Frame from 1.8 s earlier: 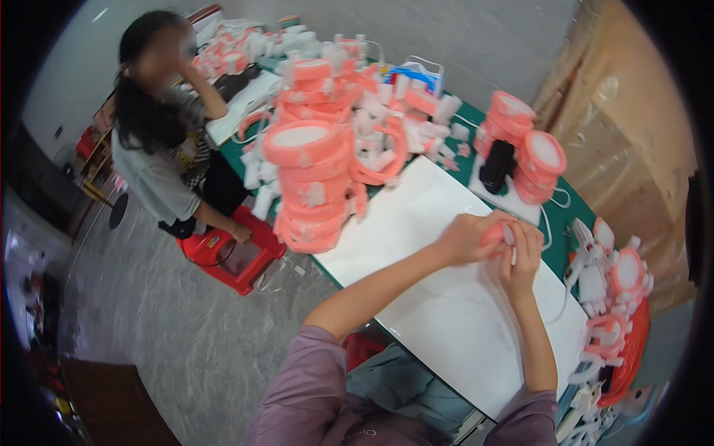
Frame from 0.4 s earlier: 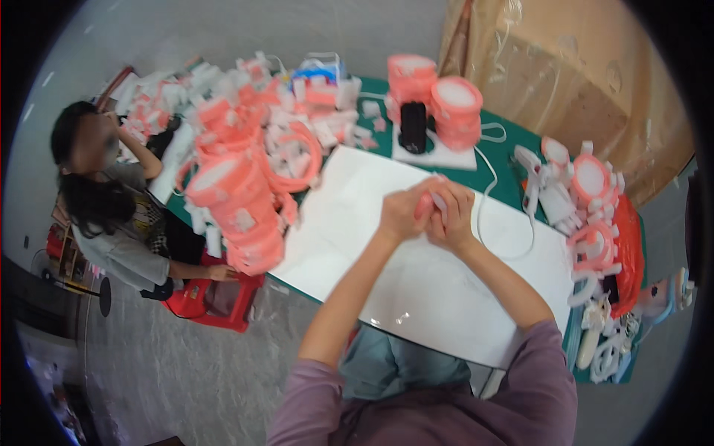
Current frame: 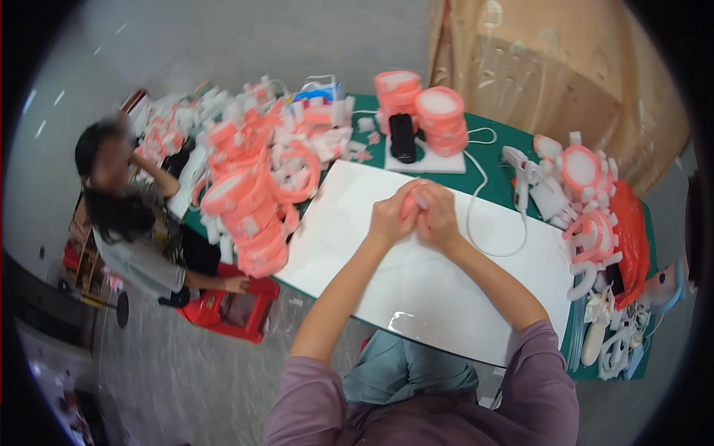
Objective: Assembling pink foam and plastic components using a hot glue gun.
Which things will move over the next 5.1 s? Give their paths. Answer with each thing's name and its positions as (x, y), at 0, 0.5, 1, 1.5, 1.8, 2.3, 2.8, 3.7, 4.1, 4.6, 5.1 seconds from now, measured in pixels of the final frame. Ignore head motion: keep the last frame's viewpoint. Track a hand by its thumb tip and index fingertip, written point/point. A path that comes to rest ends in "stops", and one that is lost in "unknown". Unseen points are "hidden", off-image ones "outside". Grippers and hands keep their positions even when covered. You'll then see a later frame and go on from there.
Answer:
pink foam ring with white center and white tab: (412, 205) (406, 206) (424, 236) (419, 241) (417, 243) (420, 250) (420, 256) (425, 234) (432, 244) stops
pink foam ring with white center: (226, 191) (226, 191) (226, 191) (226, 191) (226, 191) (226, 191) (226, 191) (226, 191) (240, 185) (308, 179) (301, 199)
left hand: (418, 200)/(416, 177) (412, 211)/(414, 183) (421, 243)/(433, 218) (410, 250)/(425, 226) (409, 253)/(424, 231) (412, 263)/(424, 236) (413, 260)/(426, 234) (297, 198)/(282, 170) (242, 199)/(238, 167) (266, 195)/(295, 150) (254, 197)/(313, 175)
right hand: (425, 207)/(419, 186) (430, 213)/(420, 187) (438, 244)/(429, 225) (456, 246)/(479, 180) (452, 255)/(450, 217) (420, 262)/(425, 241) (413, 263)/(423, 240) (449, 207)/(445, 191) (441, 215)/(440, 201) (442, 240)/(430, 226) (410, 280)/(400, 267)

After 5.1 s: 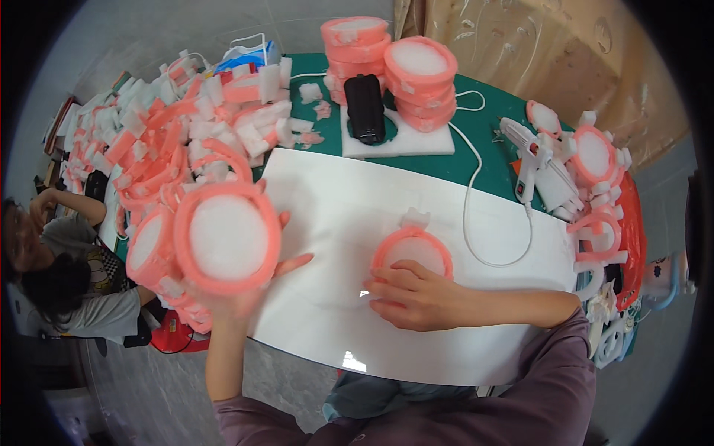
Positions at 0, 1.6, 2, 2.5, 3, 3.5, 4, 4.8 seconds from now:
pink foam ring with white center: (228, 237) (261, 280) (255, 277) (240, 276) (238, 274) (238, 262) stops
left hand: (163, 253)/(238, 193) (201, 302)/(259, 234) (188, 302)/(251, 234) (180, 299)/(231, 235) (180, 301)/(219, 237) (194, 305)/(219, 244) (206, 293)/(219, 247) (198, 287)/(237, 233)
right hand: (394, 312)/(379, 301) (408, 248)/(407, 214) (413, 245)/(406, 223) (411, 246)/(402, 220) (400, 263)/(398, 222) (399, 259)/(397, 225) (401, 258)/(398, 223) (400, 256)/(397, 198)

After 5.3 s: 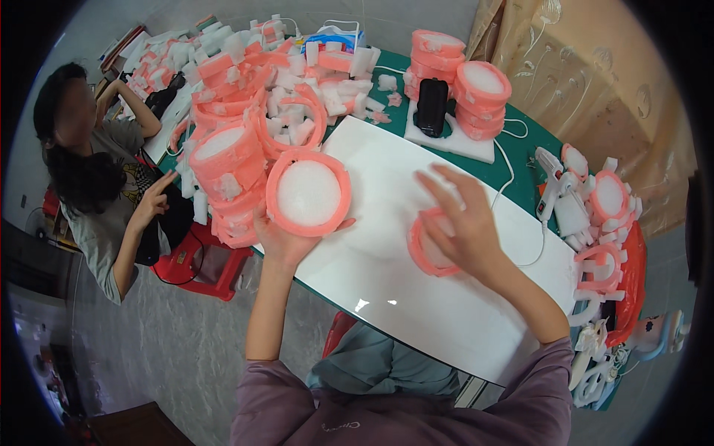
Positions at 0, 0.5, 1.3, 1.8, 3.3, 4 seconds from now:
pink foam ring with white center: (308, 193) (316, 217) (314, 207) (320, 197) (322, 190) (320, 192)
left hand: (255, 196)/(303, 164) (261, 195)/(327, 174) (272, 187)/(313, 173) (277, 173)/(334, 156) (269, 185)/(323, 155) (261, 187)/(319, 157)
right hand: (428, 216)/(422, 172) (369, 250)/(323, 236) (370, 236)/(323, 221) (371, 233)/(328, 213) (362, 236)/(331, 206) (361, 237)/(329, 207)

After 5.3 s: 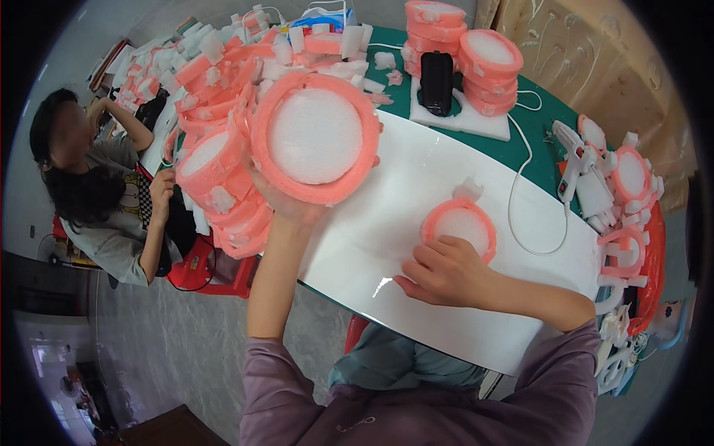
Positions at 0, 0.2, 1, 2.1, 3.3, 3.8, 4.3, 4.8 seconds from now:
pink foam ring with white center: (315, 137) (332, 134) (343, 137) (369, 126) (381, 78) (386, 82) (379, 80) (377, 94)
left hand: (231, 140)/(299, 93) (252, 124)/(329, 86) (270, 127)/(335, 94) (304, 110)/(358, 83) (422, 89)/(341, 47) (423, 96)/(358, 52) (413, 94)/(353, 50) (409, 107)/(364, 65)
right hand: (406, 273)/(411, 268) (421, 261)/(424, 258) (381, 181)/(363, 179) (418, 199)/(392, 179) (387, 353)/(392, 344) (387, 353)/(392, 343) (387, 350)/(392, 342) (390, 347)/(393, 341)

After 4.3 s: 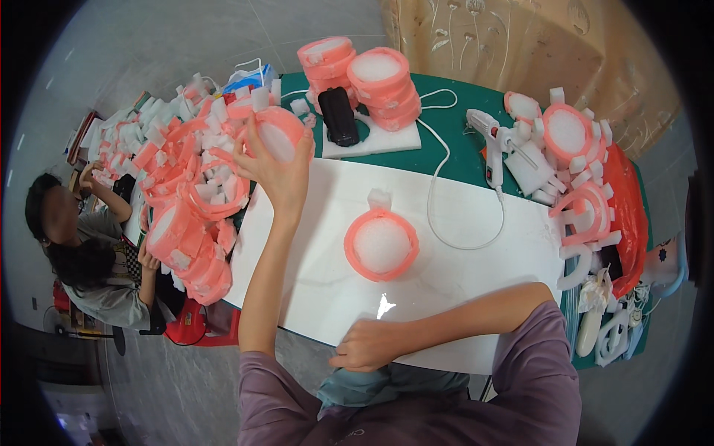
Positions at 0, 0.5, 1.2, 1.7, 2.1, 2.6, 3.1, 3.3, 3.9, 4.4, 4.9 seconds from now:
pink foam ring with white center: (277, 136) (285, 146) (280, 177) (332, 210) (341, 201) (333, 280) (189, 224) (97, 226) (145, 206) (139, 201) (161, 207)
left hand: (310, 138)/(251, 117) (316, 148)/(267, 125) (229, 168)/(267, 132) (241, 204)/(316, 147) (310, 269)/(313, 203) (274, 326)/(255, 258) (165, 265)/(164, 244) (91, 248)/(95, 231) (126, 205)/(134, 197) (122, 199)/(134, 190) (139, 199)/(148, 198)
right hand: (347, 367)/(350, 359) (350, 365)/(351, 358) (341, 338)/(309, 326) (349, 272)/(322, 236) (357, 264)/(328, 242) (359, 309)/(340, 257) (347, 299)/(323, 249) (345, 295)/(321, 254) (341, 344)/(323, 331) (343, 342)/(330, 337) (342, 342)/(331, 339)

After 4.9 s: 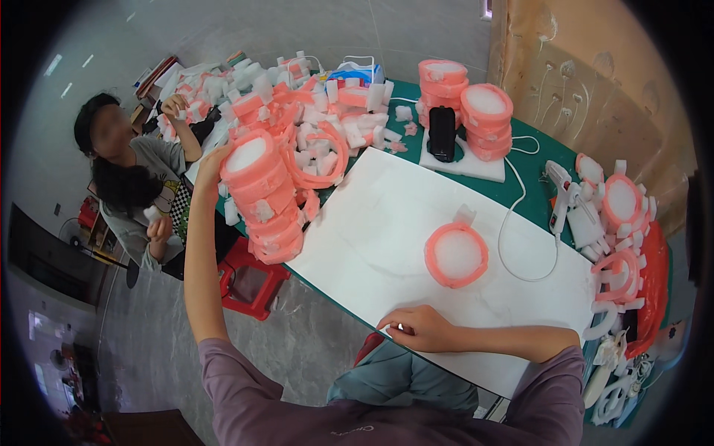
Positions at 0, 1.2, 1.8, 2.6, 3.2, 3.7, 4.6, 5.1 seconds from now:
left hand: (228, 143)/(236, 145) (437, 215)/(444, 192) (270, 390)/(258, 388) (448, 293)/(475, 266) stops
right hand: (392, 334)/(383, 328) (455, 291)/(465, 281) (461, 212)/(458, 203) (461, 219)/(461, 225) (460, 222)/(462, 227) (458, 220)/(458, 226) (461, 226)/(455, 231) (463, 221)/(455, 218)

